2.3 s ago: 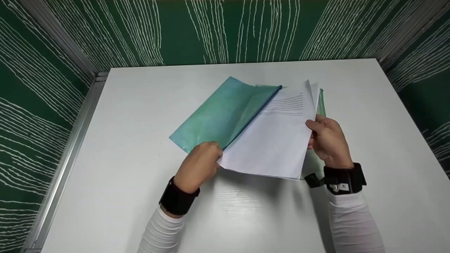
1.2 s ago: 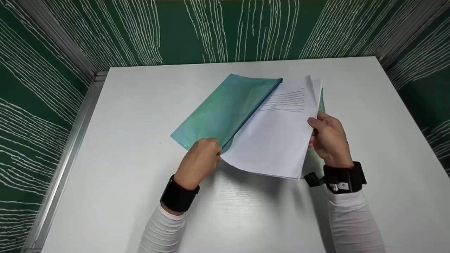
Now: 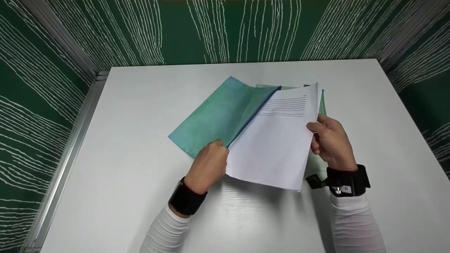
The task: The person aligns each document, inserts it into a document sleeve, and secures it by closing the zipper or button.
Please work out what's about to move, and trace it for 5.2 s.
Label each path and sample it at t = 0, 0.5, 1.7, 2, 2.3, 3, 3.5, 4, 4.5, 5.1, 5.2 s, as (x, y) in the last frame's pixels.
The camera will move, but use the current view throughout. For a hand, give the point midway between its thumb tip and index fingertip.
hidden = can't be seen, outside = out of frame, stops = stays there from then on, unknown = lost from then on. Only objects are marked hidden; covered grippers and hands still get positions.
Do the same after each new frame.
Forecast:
blue mesh zipper document sleeve: (222, 116) (222, 117) (218, 118) (219, 119) (224, 121) (227, 124) (227, 125) (226, 127) (227, 128) (230, 130) (231, 130)
left hand: (228, 158) (232, 159) (237, 151) (237, 154) (240, 155) (243, 156) (244, 156) (247, 157) (250, 156) (252, 160) (254, 159)
right hand: (316, 118) (320, 117) (304, 116) (302, 116) (301, 116) (297, 120) (296, 119) (294, 120) (292, 121) (286, 123) (285, 123)

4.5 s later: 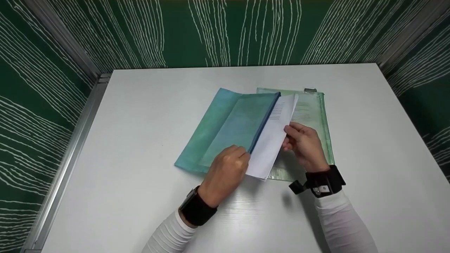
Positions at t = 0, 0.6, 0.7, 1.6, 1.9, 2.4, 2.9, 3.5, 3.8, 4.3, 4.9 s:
blue mesh zipper document sleeve: (227, 130) (231, 132) (231, 132) (237, 134) (238, 134) (236, 136) (236, 137) (240, 141) (241, 143) (240, 145) (237, 147)
stack of white printed papers: (268, 136) (269, 139) (270, 139) hidden hidden (262, 150) (262, 149) hidden hidden hidden hidden
left hand: (250, 158) (253, 162) (254, 161) (261, 165) (260, 166) (258, 163) (259, 164) (264, 179) (271, 185) (273, 184) (263, 86)
right hand: (293, 124) (286, 126) (285, 126) (279, 132) (280, 136) (278, 134) (279, 130) (296, 120) (297, 118) (287, 113) (273, 110)

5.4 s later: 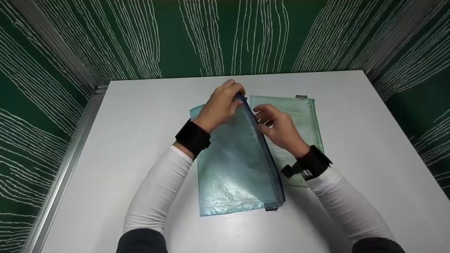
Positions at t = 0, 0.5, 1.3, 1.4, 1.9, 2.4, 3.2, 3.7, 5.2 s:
blue mesh zipper document sleeve: (234, 156) (235, 162) (233, 164) (233, 165) (230, 165) (229, 165) (227, 164) (226, 163) (226, 160)
left hand: (254, 97) (251, 110) (245, 111) (244, 110) (243, 111) (241, 109) (237, 106) (234, 104) (228, 102)
right hand: (265, 116) (253, 109) (252, 115) (253, 116) (254, 118) (256, 121) (258, 125) (260, 129) (267, 139)

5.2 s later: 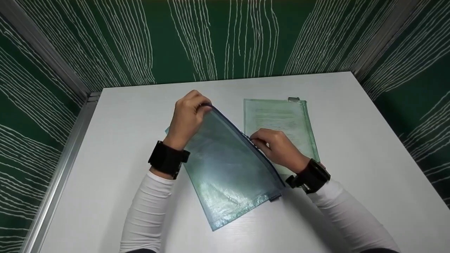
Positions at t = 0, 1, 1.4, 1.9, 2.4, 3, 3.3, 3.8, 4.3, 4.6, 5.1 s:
blue mesh zipper document sleeve: (221, 164) (218, 161) (218, 161) (216, 159) (214, 157) (213, 157) (212, 157) (211, 156) (210, 155) stops
left hand: (221, 106) (209, 102) (207, 101) (199, 99) (193, 99) (190, 99) (188, 98) (184, 98) unknown
right hand: (261, 141) (263, 144) (262, 145) (263, 146) (267, 147) (270, 149) (272, 150) (276, 152) (284, 155) (289, 158) (290, 162)

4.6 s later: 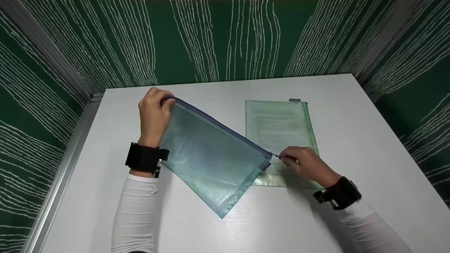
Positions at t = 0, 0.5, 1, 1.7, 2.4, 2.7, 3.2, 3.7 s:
blue mesh zipper document sleeve: (210, 154) (210, 153) (208, 149) (208, 151) (210, 139) (211, 132) (212, 129) (208, 127)
left hand: (183, 97) (189, 96) (201, 94) (208, 92) (187, 137) (189, 156) (188, 158) (180, 149)
right hand: (290, 159) (291, 162) (262, 145) (253, 154) (257, 148) (257, 144) (256, 139) (251, 136)

